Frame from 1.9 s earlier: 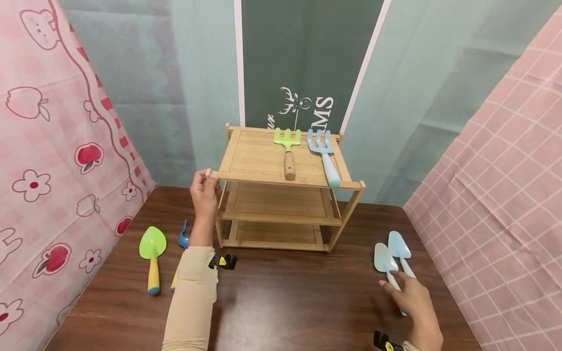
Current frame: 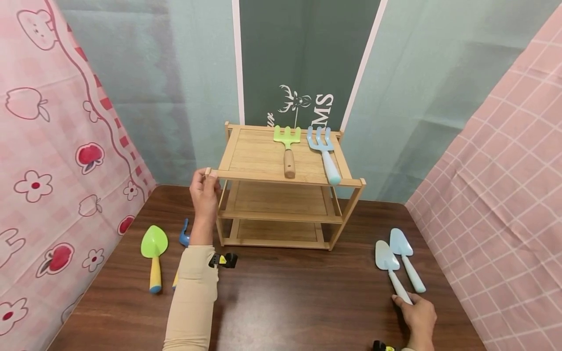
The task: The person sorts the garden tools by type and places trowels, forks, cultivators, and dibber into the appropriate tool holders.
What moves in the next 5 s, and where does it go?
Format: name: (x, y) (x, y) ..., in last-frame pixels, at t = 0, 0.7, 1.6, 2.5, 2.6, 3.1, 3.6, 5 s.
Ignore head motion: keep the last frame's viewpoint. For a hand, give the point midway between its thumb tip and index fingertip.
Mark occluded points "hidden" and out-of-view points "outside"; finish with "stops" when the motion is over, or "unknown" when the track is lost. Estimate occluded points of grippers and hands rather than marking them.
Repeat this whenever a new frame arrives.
pale blue trowel: (391, 271) (393, 272) (389, 271) (382, 264) (380, 263) (373, 262) (365, 257) (337, 225)
right hand: (411, 299) (414, 291) (411, 293) (406, 290) (405, 289) (400, 290) (391, 284) (358, 249)

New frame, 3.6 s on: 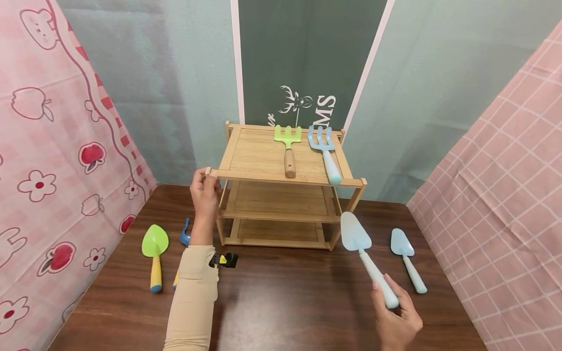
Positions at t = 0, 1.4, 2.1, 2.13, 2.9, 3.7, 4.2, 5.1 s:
pale blue trowel: (365, 257) (338, 226) (331, 209) (331, 210) (329, 201) (326, 202) stops
right hand: (391, 284) (359, 249) (349, 226) (349, 226) (340, 211) (336, 215) (333, 220) (344, 238)

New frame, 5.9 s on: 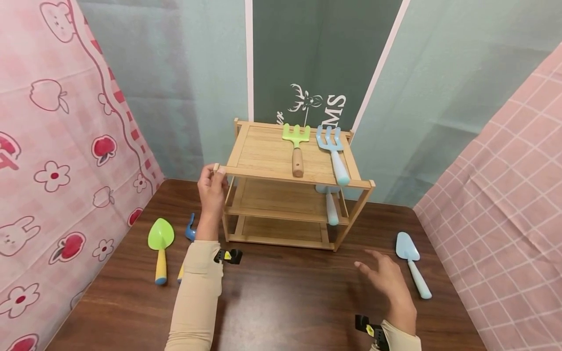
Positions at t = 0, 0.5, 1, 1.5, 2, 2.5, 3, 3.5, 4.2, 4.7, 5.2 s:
right hand: (369, 259) (387, 271) (403, 278) (423, 280) (435, 279) (436, 283) (431, 284) (430, 287) (435, 283) (435, 287) (437, 291)

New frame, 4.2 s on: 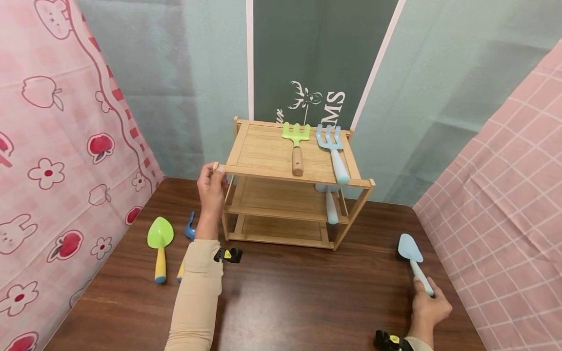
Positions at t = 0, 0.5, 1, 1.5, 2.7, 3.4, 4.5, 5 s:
light blue trowel: (414, 264) (414, 267) (412, 269) (407, 264) (377, 255) (359, 246) (317, 223) (313, 216)
right hand: (434, 282) (435, 287) (436, 290) (434, 290) (407, 284) (387, 274) (339, 250) (330, 239)

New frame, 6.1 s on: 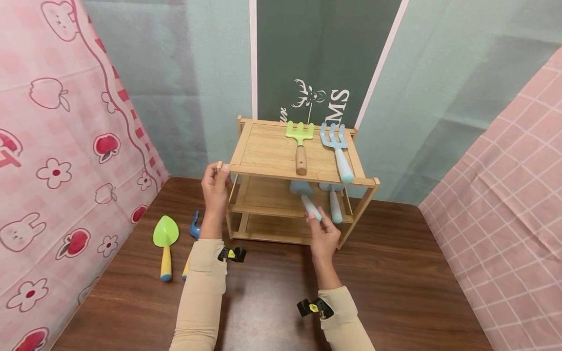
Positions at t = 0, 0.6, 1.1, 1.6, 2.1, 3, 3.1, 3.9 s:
right hand: (321, 212) (310, 213) (306, 212) (310, 212) (321, 218) (368, 202) (375, 198) (378, 177)

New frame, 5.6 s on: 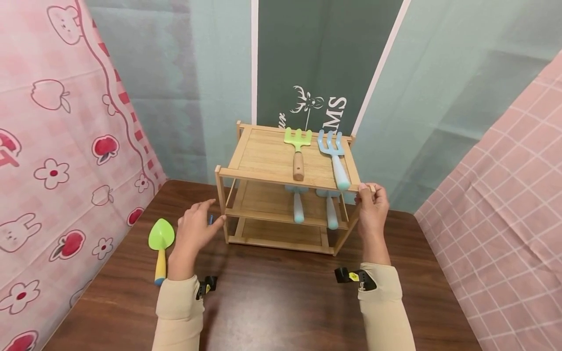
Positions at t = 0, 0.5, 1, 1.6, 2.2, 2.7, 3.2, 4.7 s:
dark blue garden fork with yellow handle: (211, 219) (211, 219) (211, 219) (211, 219) (211, 219) (205, 242) (200, 244) (219, 225)
left hand: (222, 210) (216, 230) (213, 250) (202, 261) (190, 264) (187, 271) (184, 274) (183, 266)

